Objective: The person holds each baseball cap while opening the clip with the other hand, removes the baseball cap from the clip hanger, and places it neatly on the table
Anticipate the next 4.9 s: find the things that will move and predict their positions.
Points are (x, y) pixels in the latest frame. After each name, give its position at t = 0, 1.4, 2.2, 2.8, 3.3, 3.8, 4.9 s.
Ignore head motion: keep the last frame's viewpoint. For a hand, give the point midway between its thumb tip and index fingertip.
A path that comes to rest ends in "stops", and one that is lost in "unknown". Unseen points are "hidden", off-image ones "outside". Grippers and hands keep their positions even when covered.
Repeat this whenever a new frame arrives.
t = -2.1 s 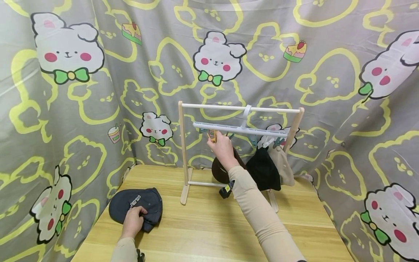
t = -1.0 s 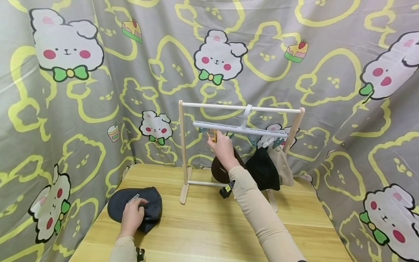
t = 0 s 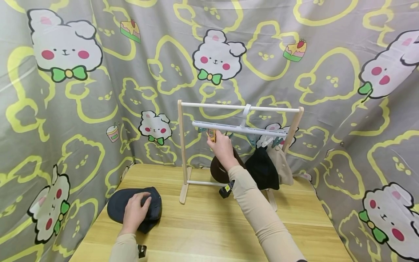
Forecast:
left hand: (149, 197) (156, 192) (158, 192) (163, 189) (171, 184) (179, 183) (189, 183)
right hand: (211, 139) (210, 138) (211, 136) (216, 134) (222, 133) (225, 134) (225, 132)

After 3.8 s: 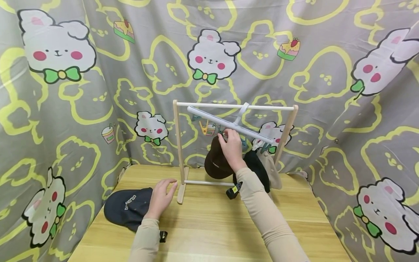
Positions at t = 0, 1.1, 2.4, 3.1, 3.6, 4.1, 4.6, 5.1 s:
left hand: (176, 183) (185, 183) (197, 170) (203, 159) (207, 154) (207, 150) stops

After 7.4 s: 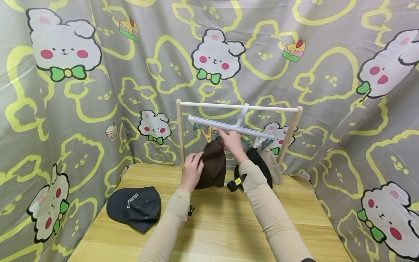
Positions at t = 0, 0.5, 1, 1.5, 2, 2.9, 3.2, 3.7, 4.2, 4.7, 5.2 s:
brown baseball cap: (210, 167) (210, 168) (210, 169) (209, 169) (209, 170) (206, 174) (205, 176) (202, 179) (198, 182) (193, 184) (188, 188)
left hand: (203, 156) (202, 157) (203, 158) (201, 159) (200, 160) (200, 164) (199, 165) (197, 168) (194, 170) (190, 172) (186, 176)

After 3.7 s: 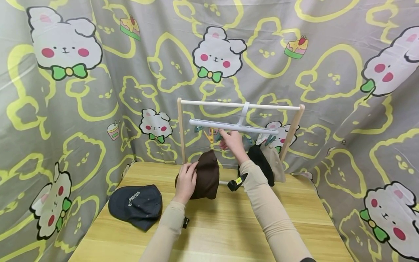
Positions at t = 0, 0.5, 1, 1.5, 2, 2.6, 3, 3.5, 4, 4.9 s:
brown baseball cap: (203, 178) (199, 181) (194, 183) (189, 187) (186, 190) (182, 193) (178, 195) (176, 197) (173, 200) (169, 204)
left hand: (197, 167) (195, 169) (191, 171) (187, 175) (184, 177) (180, 180) (177, 182) (175, 184) (172, 187) (170, 192)

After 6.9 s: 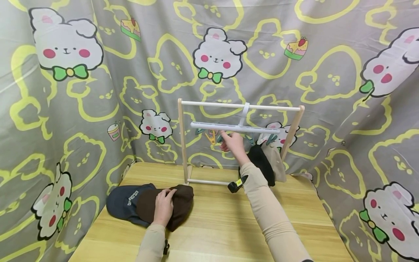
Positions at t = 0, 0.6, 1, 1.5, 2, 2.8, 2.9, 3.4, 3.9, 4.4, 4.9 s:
left hand: (173, 195) (177, 195) (178, 196) (180, 195) (183, 194) (187, 189) (187, 189) (189, 188) (192, 187) (195, 185) (201, 180)
right hand: (222, 138) (222, 137) (222, 137) (222, 138) (222, 138) (221, 139) (221, 139) (223, 141) (225, 144) (229, 146) (233, 147)

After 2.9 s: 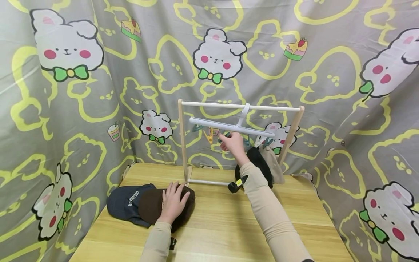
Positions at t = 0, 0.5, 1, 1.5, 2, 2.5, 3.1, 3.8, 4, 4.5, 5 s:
left hand: (187, 189) (190, 188) (192, 187) (195, 185) (201, 181) (206, 179) (212, 177) (220, 176) (222, 175) (227, 174) (226, 175)
right hand: (221, 139) (223, 141) (225, 145) (229, 146) (233, 147) (240, 150) (251, 150) (263, 146) (263, 145) (261, 143) (258, 143)

